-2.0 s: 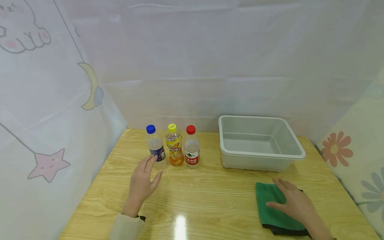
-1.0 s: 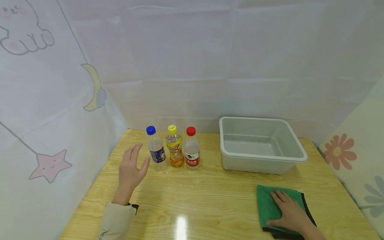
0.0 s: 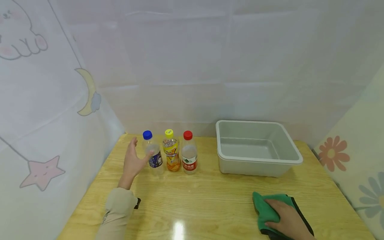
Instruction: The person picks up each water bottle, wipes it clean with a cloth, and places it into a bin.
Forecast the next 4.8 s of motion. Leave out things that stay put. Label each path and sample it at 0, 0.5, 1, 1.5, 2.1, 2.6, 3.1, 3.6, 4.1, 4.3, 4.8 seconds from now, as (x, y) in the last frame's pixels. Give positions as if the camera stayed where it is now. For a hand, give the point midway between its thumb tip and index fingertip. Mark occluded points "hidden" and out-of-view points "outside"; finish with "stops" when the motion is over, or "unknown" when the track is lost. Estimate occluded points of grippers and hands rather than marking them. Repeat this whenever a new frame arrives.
clear bottle with blue cap: (153, 153) (153, 153) (152, 155) (154, 159) (160, 162) (165, 166) (173, 169) (182, 172) (196, 176) (199, 177) (206, 180)
green cloth with black edge: (278, 215) (278, 215) (273, 214) (271, 209) (270, 202) (267, 197) (265, 194) (262, 192) (258, 189) (256, 188) (246, 184)
left hand: (147, 144) (150, 144) (150, 148) (153, 152) (159, 156) (163, 161) (170, 163) (181, 166) (194, 170) (198, 171) (206, 173)
right hand: (268, 214) (270, 213) (269, 207) (269, 200) (273, 195) (270, 191) (268, 188) (266, 186) (263, 185) (261, 182) (251, 175)

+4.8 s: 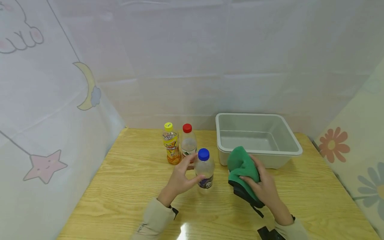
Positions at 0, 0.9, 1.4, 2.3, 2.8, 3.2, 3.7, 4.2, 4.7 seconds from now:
green cloth with black edge: (245, 176) (233, 175) (230, 178) (226, 186) (224, 194) (225, 195) (229, 189) (232, 180) (231, 175)
left hand: (205, 166) (210, 170) (211, 170) (211, 170) (213, 169) (212, 169) stops
right hand: (250, 167) (233, 165) (228, 168) (224, 174) (220, 181) (220, 182) (226, 177) (230, 169) (229, 164)

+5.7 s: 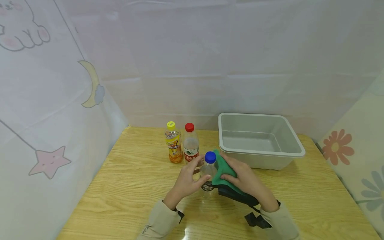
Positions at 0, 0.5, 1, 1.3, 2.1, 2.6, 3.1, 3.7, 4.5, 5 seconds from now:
green cloth with black edge: (229, 177) (228, 183) (226, 191) (226, 195) (236, 187) (238, 179) (235, 175) (232, 176) (230, 187) (227, 193)
right hand: (225, 166) (224, 169) (222, 175) (222, 181) (231, 175) (235, 167) (230, 163) (226, 165) (223, 173) (222, 182)

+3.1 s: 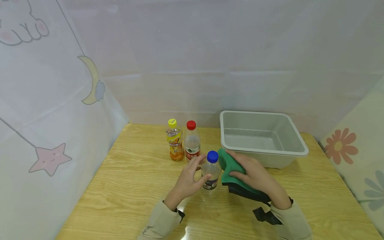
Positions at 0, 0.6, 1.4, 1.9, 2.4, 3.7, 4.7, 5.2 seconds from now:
green cloth with black edge: (238, 175) (234, 176) (231, 187) (229, 192) (230, 194) (238, 176) (234, 176) (234, 176)
right hand: (232, 162) (228, 165) (225, 172) (223, 181) (225, 180) (234, 164) (226, 164) (226, 165)

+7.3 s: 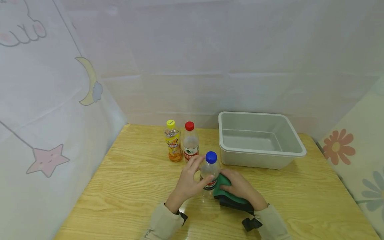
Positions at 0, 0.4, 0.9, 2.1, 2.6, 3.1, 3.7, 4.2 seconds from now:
green cloth with black edge: (229, 193) (232, 190) (237, 182) (236, 175) (233, 174) (231, 180) (229, 188) (228, 192)
right hand: (222, 180) (225, 177) (229, 171) (227, 164) (224, 164) (224, 166) (221, 173) (221, 180)

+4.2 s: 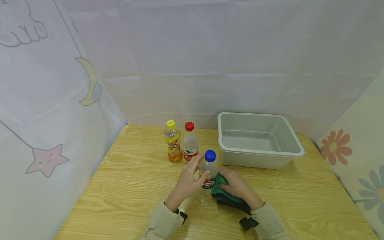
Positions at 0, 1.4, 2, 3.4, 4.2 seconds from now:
green cloth with black edge: (227, 191) (236, 181) (237, 174) (232, 172) (231, 179)
right hand: (220, 180) (230, 170) (230, 164) (224, 162) (224, 166)

